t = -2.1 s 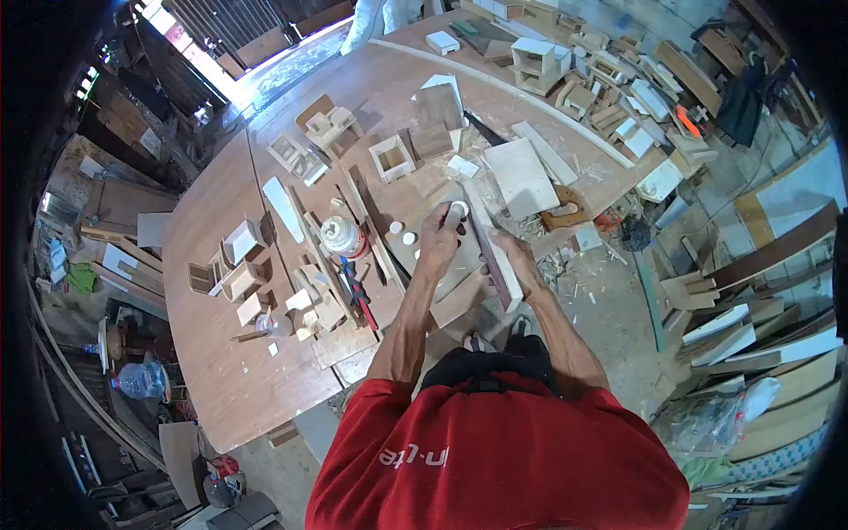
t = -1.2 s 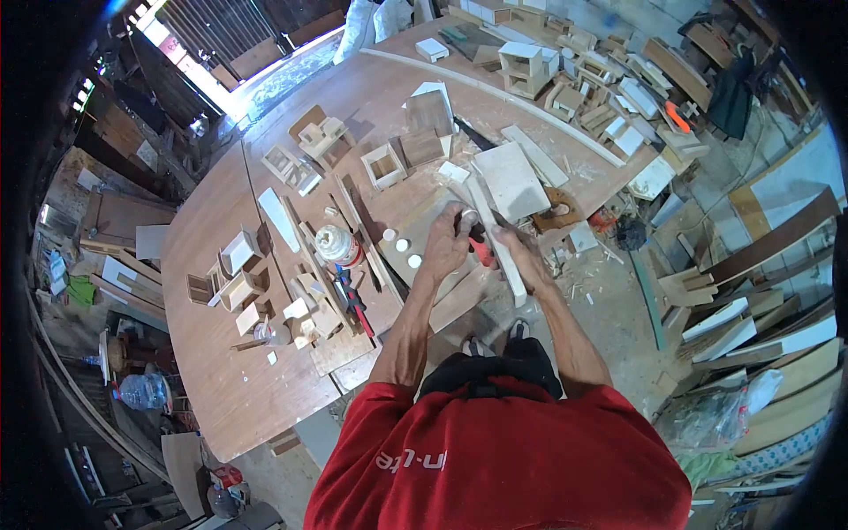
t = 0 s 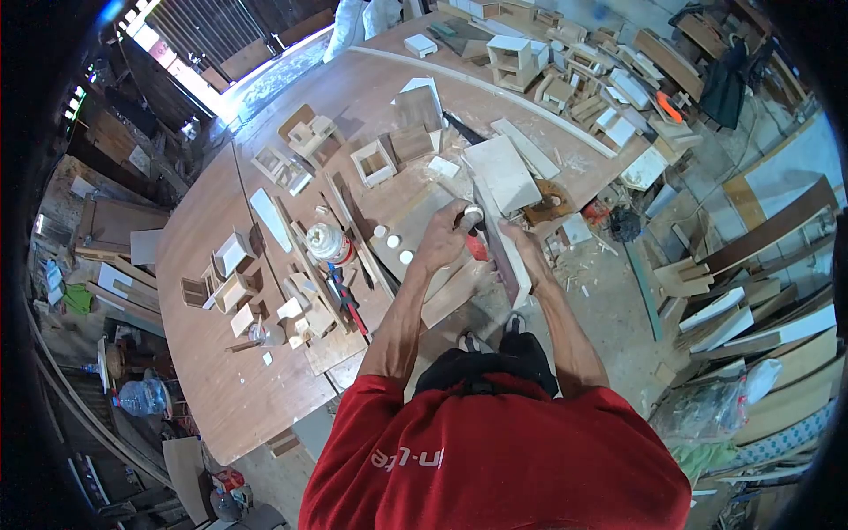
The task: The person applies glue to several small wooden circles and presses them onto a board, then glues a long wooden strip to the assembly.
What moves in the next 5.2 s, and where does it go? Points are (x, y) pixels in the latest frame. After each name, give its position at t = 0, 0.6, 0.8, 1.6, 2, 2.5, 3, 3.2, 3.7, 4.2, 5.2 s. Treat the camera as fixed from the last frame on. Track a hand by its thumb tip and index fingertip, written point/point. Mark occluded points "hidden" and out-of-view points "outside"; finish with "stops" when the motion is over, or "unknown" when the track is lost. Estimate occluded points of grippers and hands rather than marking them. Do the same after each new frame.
flat wooden sanding board with maroon sandpaper: (501, 241) (496, 233) (493, 235) (488, 242) (507, 232) (496, 242) (496, 243) (492, 240) (496, 238) (487, 253) (491, 245)
small pale wooden disc: (473, 213) (475, 215) (473, 218) (464, 198) (480, 216) (472, 215) (470, 212) (466, 207) (476, 225) (461, 214) (469, 225)
left hand: (473, 216)/(475, 214) (474, 217)/(476, 219) (469, 215)/(473, 211) (468, 198)/(473, 201) (482, 215)/(482, 219) (473, 215)/(475, 221) (472, 215)/(473, 216) (469, 213)/(471, 216) (464, 230)/(469, 227) (462, 219)/(466, 213) (456, 225)/(466, 221)
right hand: (501, 222)/(489, 238) (495, 219)/(498, 221) (491, 226)/(497, 225) (488, 227)/(490, 216) (502, 212)/(494, 233) (496, 218)/(493, 215) (497, 225)/(486, 224) (494, 225)/(482, 228) (496, 232)/(497, 223) (487, 241)/(493, 226) (488, 237)/(492, 239)

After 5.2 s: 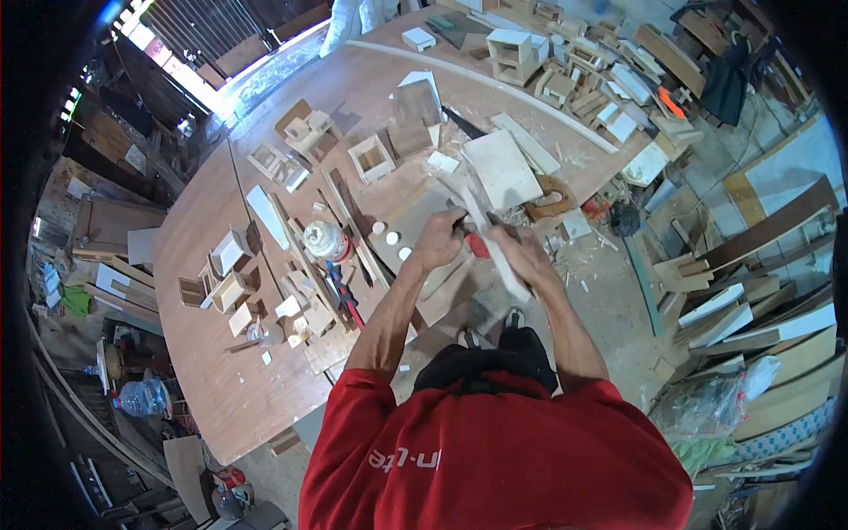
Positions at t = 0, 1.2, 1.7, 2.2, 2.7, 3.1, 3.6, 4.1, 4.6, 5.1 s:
small pale wooden disc: (470, 221) (474, 222) (474, 207) (465, 209) (480, 220) (468, 210) stops
left hand: (457, 222)/(466, 218) (463, 232)/(473, 226) (467, 218)/(475, 204) (465, 210)/(466, 206) (479, 219)/(482, 215) (468, 208)/(474, 202) (465, 206)/(467, 204) (472, 213)/(474, 212) (463, 214)/(469, 213) (464, 211)/(467, 210)
right hand: (490, 235)/(494, 236) (503, 227)/(489, 241) (508, 224)/(486, 239) (497, 238)/(488, 235) (500, 221)/(496, 235) (489, 231)/(494, 219) (504, 223)/(487, 235) (491, 211)/(484, 231) (483, 224)/(490, 216) (498, 219)/(483, 236)

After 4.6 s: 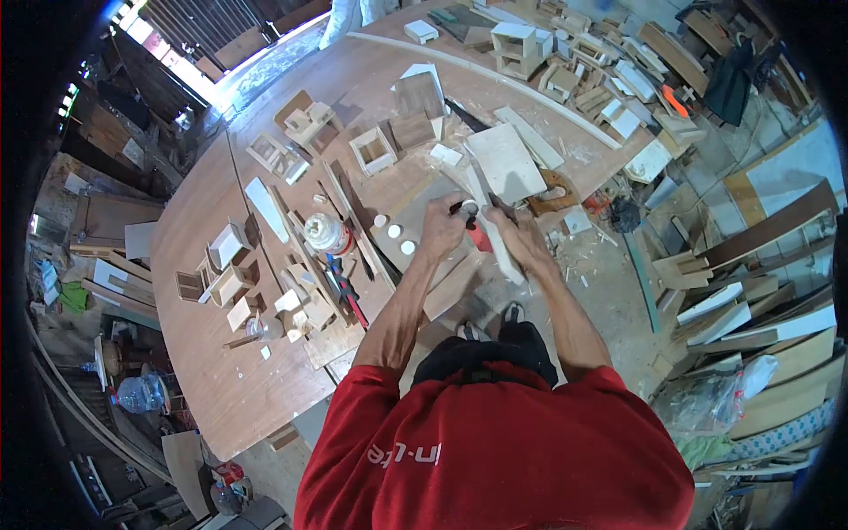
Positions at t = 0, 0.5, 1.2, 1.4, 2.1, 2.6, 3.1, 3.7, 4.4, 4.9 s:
flat wooden sanding board with maroon sandpaper: (493, 227) (501, 238) (510, 236) (503, 245) (516, 231) (501, 236) (527, 228) (535, 221) (535, 222) (546, 213)
small pale wooden disc: (470, 208) (470, 203) (478, 212) (473, 204) (490, 218) (476, 204) (505, 216) (513, 198) (506, 186) (519, 188)
left hand: (468, 208)/(474, 207) (468, 204)/(472, 204) (479, 211)/(485, 208) (471, 204)/(477, 204) (488, 219)/(495, 215) (474, 204)/(479, 201) (502, 214)/(507, 212) (512, 200)/(517, 197) (504, 183)/(507, 183) (520, 190)/(519, 187)
right hand: (489, 218)/(495, 210) (504, 213)/(488, 230) (516, 210)/(491, 230) (505, 231)/(498, 228) (517, 208)/(499, 228) (509, 222)/(484, 228) (526, 201)/(506, 219) (538, 204)/(535, 201) (537, 203)/(527, 201) (555, 187)/(530, 206)

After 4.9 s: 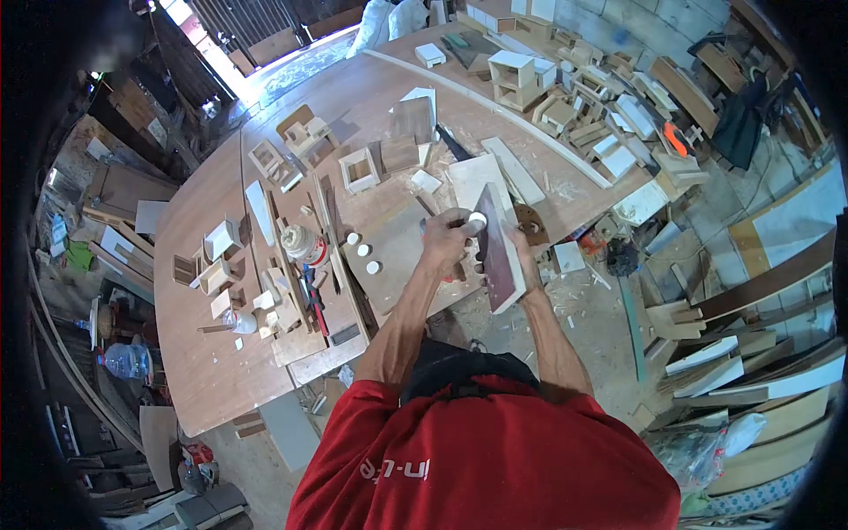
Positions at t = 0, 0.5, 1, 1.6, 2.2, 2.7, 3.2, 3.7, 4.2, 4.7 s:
flat wooden sanding board with maroon sandpaper: (500, 249) (492, 277) (501, 261) (496, 270) (492, 277) (505, 260) (495, 273) (511, 265) (489, 271) (503, 253)
small pale wooden disc: (477, 221) (467, 232) (474, 231) (476, 241) (475, 236) (485, 233) (472, 233) (485, 237) stops
left hand: (478, 224)/(478, 220) (472, 231)/(478, 235) (480, 230)/(484, 226) (473, 236)/(479, 237) (478, 236)/(484, 233) (488, 234)/(488, 233) (476, 235)/(483, 231) (487, 236)/(489, 233) (481, 233)/(485, 230) (481, 232)/(482, 233)
right hand: (510, 223)/(485, 241) (490, 257)/(492, 251) (508, 237)/(485, 247) (492, 245)/(494, 251) (495, 257)/(493, 256) (513, 233)/(489, 250) (494, 254)/(501, 252) (520, 236)/(497, 255) (497, 250)/(496, 256) (511, 227)/(484, 243)

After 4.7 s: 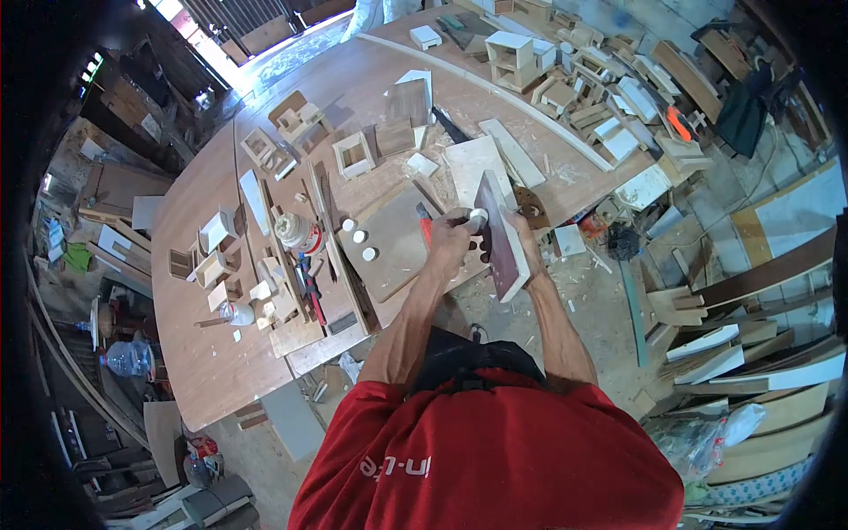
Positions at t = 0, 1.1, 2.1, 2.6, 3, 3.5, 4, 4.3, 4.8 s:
flat wooden sanding board with maroon sandpaper: (502, 238) (499, 234) (497, 231) (484, 236) (486, 227) (472, 241) (480, 231) (477, 232) (467, 239)
small pale wooden disc: (478, 217) (469, 209) (458, 205) (459, 213) (445, 201) (445, 211) (443, 205) (446, 207) (432, 206)
left hand: (479, 217)/(480, 217) (471, 208)/(473, 204) (457, 207)/(461, 201) (459, 219)/(466, 221) (444, 201)/(450, 198) (448, 211)/(453, 211) (440, 203)/(441, 198) (444, 207)/(447, 204) (436, 201)/(440, 199)
right hand: (510, 211)/(483, 228) (506, 204)/(483, 223) (497, 206)/(482, 219) (474, 229)/(483, 227) (483, 199)/(471, 219) (467, 222)/(467, 217) (484, 204)/(466, 224) (481, 205)/(461, 226) (466, 225)/(462, 228)

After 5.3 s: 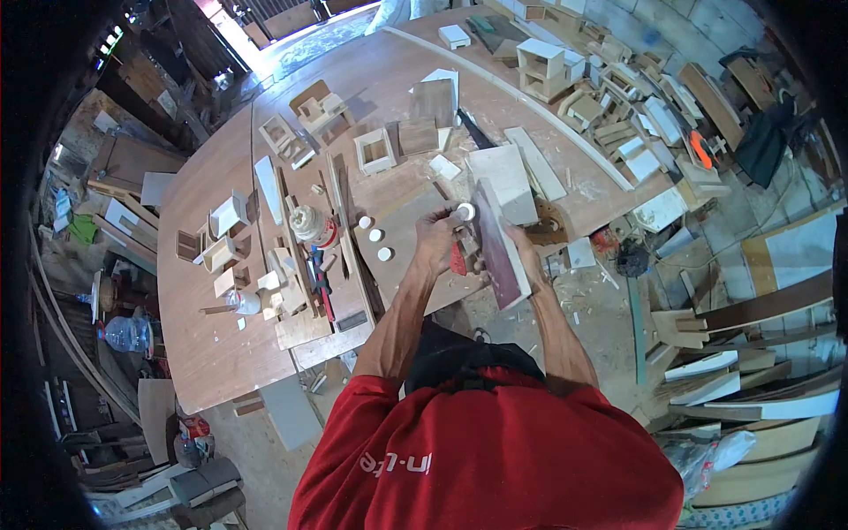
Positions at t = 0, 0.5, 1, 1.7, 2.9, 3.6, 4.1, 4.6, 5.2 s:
flat wooden sanding board with maroon sandpaper: (501, 245) (492, 244) (501, 248) (490, 244) (482, 245) (502, 242) (486, 251) (491, 250) (496, 250)
right hand: (505, 221)/(483, 235) (496, 224)/(476, 245) (508, 222)/(486, 239) (492, 222)/(480, 244) (487, 234)/(492, 226) (511, 218)/(491, 226) (486, 240)/(493, 218) (491, 235)/(491, 223) (496, 236)/(505, 214)

